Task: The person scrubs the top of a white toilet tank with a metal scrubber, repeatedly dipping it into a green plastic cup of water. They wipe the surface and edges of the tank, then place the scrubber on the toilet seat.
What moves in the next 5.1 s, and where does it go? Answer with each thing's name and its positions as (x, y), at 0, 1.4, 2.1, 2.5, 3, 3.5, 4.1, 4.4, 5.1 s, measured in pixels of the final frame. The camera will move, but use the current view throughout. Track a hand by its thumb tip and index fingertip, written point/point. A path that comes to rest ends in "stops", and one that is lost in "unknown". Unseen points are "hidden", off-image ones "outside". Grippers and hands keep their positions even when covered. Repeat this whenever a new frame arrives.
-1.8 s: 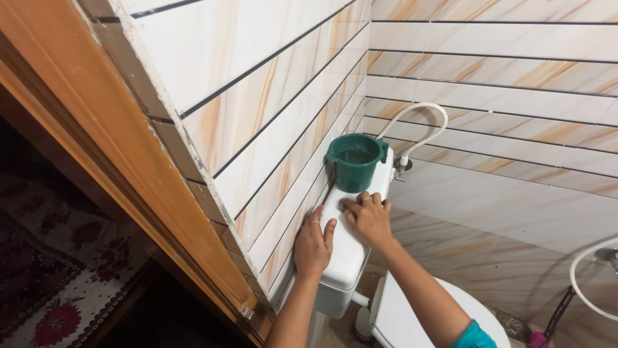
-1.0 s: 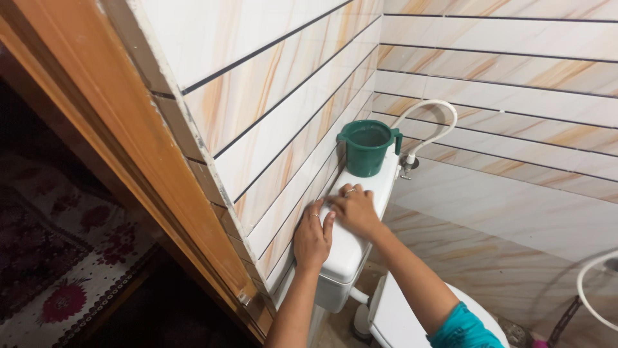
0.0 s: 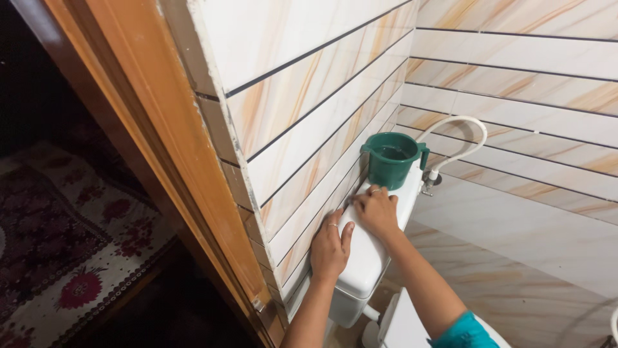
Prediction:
small metal scrubber: (353, 201) (358, 193) (351, 208) (354, 219) (354, 229) (361, 221) (370, 213) (375, 209) (362, 216)
right hand: (357, 204)/(354, 199) (357, 193)/(358, 187) (348, 211)/(347, 206) (356, 227)/(357, 217) (353, 237)/(358, 223) (339, 247)/(342, 229) (342, 253)/(345, 234) (371, 213)/(378, 203) (364, 226)/(366, 213)

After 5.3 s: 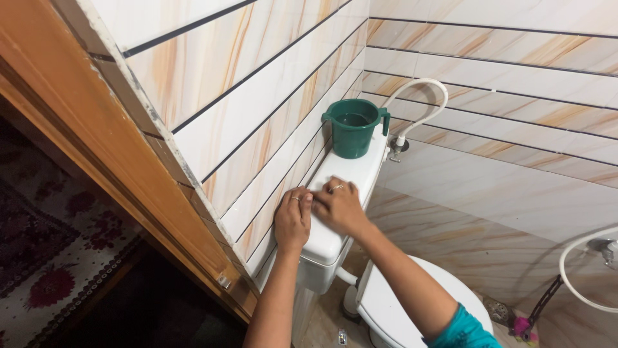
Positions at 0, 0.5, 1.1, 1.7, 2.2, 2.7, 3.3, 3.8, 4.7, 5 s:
small metal scrubber: (315, 197) (317, 196) (328, 180) (349, 179) (353, 179) (349, 183) (343, 189) (381, 210) (462, 321) (450, 342)
right hand: (315, 208)/(314, 197) (318, 206)/(313, 192) (329, 190)/(327, 177) (348, 188)/(349, 174) (355, 188)/(350, 173) (355, 191)/(346, 178) (346, 199)/(340, 183) (388, 216)/(385, 206) (460, 323)/(465, 318) (450, 343)/(454, 339)

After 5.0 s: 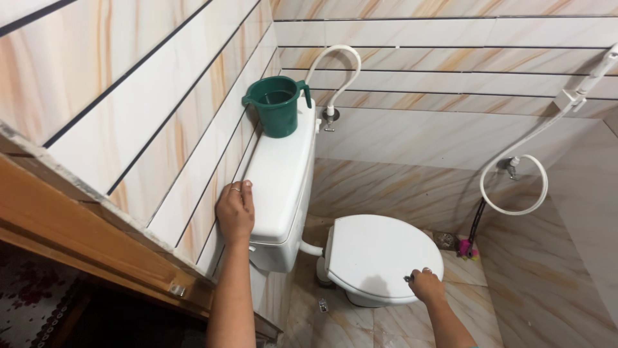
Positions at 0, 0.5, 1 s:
small metal scrubber: (409, 279) (420, 290) (442, 312)
left hand: (246, 182)/(246, 185) (269, 162)/(256, 144) (278, 130)/(255, 95)
right hand: (409, 280)/(412, 275) (420, 292)/(423, 282) (440, 313)/(443, 298)

